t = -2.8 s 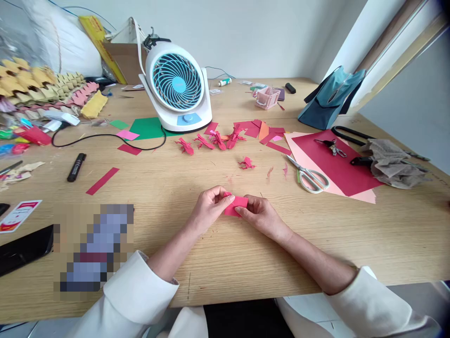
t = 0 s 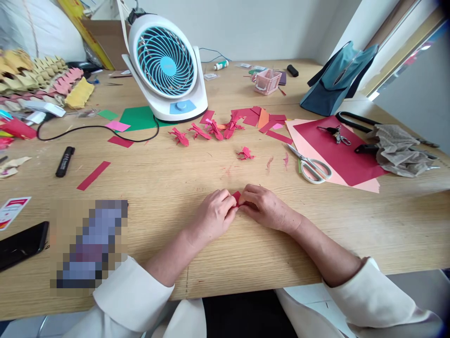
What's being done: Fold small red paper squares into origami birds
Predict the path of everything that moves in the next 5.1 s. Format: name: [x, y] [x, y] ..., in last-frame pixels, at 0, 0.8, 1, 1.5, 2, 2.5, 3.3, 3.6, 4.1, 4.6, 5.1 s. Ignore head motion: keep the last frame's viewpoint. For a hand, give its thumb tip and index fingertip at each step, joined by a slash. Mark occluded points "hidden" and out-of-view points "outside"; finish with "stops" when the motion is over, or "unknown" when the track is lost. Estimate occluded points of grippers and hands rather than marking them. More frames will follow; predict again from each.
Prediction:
folded red origami paper: [236, 198] [237, 199] [236, 198] [235, 198] [235, 198] [235, 199] [238, 200] [237, 195] [239, 196] [237, 194] [235, 189]
left hand: [234, 207]/[235, 211] [229, 206]/[235, 208] [230, 211]/[238, 210] [226, 217]/[240, 208] [225, 219]/[239, 207] [223, 220]/[236, 209] [237, 205]/[236, 201] [239, 203]/[237, 191] [238, 195]/[234, 191] [235, 190]/[228, 197] [237, 193]/[232, 197]
right hand: [242, 205]/[241, 209] [247, 203]/[241, 207] [247, 203]/[241, 209] [252, 205]/[242, 207] [255, 213]/[243, 209] [254, 210]/[254, 215] [251, 203]/[248, 195] [240, 203]/[247, 205] [230, 208]/[238, 211] [231, 206]/[242, 208] [229, 204]/[238, 207]

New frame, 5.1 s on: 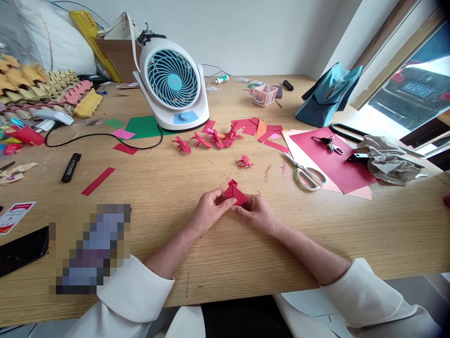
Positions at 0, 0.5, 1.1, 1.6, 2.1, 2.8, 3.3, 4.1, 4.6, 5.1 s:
right hand: [229, 209]/[238, 213] [229, 210]/[239, 214] [230, 216]/[239, 217] [234, 201]/[238, 207] [236, 195]/[240, 202] [242, 200]/[238, 199] [238, 200]/[239, 201] [238, 197]/[241, 199] [239, 195]/[246, 186] [235, 199]/[238, 200]

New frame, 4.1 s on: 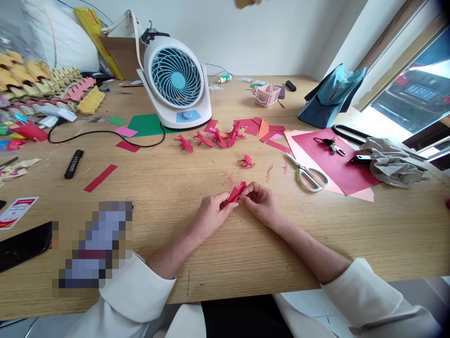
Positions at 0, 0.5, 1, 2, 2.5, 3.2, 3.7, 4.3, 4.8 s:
left hand: [237, 204]/[232, 209] [235, 199]/[236, 207] [237, 198]/[236, 207] [235, 202]/[230, 208] [236, 203]/[230, 205] [239, 202]/[229, 208] [239, 198]/[233, 201] [240, 199]/[233, 201] [235, 195]/[225, 199]
right hand: [239, 196]/[243, 198] [241, 194]/[248, 186] [237, 198]/[240, 199] [236, 197]/[242, 203] [240, 193]/[246, 201] [237, 198]/[241, 204] [235, 201]/[240, 208] [231, 209]/[241, 213] [234, 208]/[241, 212]

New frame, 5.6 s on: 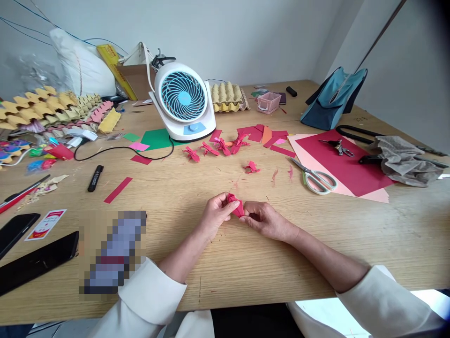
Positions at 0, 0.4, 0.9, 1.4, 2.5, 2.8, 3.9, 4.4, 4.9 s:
left hand: [242, 201]/[236, 204] [243, 206]/[241, 211] [245, 208]/[241, 212] [247, 206]/[241, 209] [243, 203]/[238, 211] [244, 205]/[240, 211] [243, 212]/[235, 216] [243, 211]/[238, 217] [239, 205]/[234, 215]
right hand: [241, 218]/[250, 222] [242, 223]/[250, 226] [239, 220]/[246, 228] [236, 219]/[246, 224] [239, 214]/[252, 220] [239, 213]/[252, 219] [248, 198]/[251, 208] [245, 199]/[247, 207] [245, 204]/[246, 208]

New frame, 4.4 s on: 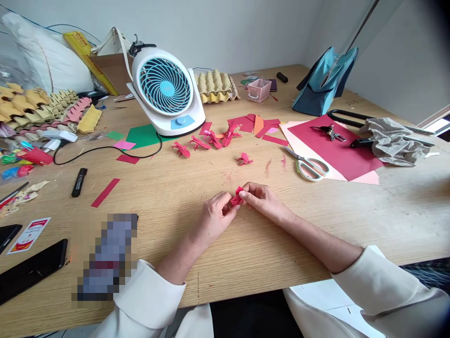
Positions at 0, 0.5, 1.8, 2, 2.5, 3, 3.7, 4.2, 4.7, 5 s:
folded red origami paper: [238, 197] [235, 195] [235, 202] [234, 205] [232, 208] [229, 207] [228, 203] [231, 203] [235, 203] [235, 202]
left hand: [237, 204]/[232, 211] [232, 199]/[228, 210] [231, 204]/[237, 191] [231, 200]/[234, 194] [235, 200]/[230, 199] [237, 201]/[232, 199] [244, 213]/[240, 196] [232, 206]/[237, 196] stops
right hand: [237, 192]/[241, 200] [238, 198]/[239, 201] [239, 196]/[239, 196] [238, 197]/[237, 197] [243, 202]/[235, 193] [244, 205]/[234, 207] [242, 204]/[239, 204] [241, 205]/[239, 204] [245, 200]/[239, 198] [246, 197]/[240, 197]

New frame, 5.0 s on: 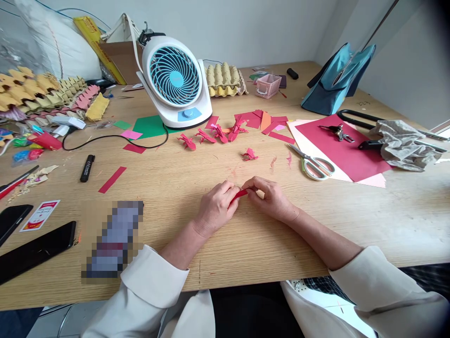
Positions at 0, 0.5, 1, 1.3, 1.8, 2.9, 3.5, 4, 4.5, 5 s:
left hand: [235, 197]/[241, 193] [237, 194]/[239, 195] [238, 195]/[240, 199] [239, 196]/[237, 206] [241, 199]/[242, 206] [243, 199]/[246, 205] [243, 200]/[247, 205] [244, 199]/[248, 206] [244, 199]/[244, 209] [244, 196]/[242, 206]

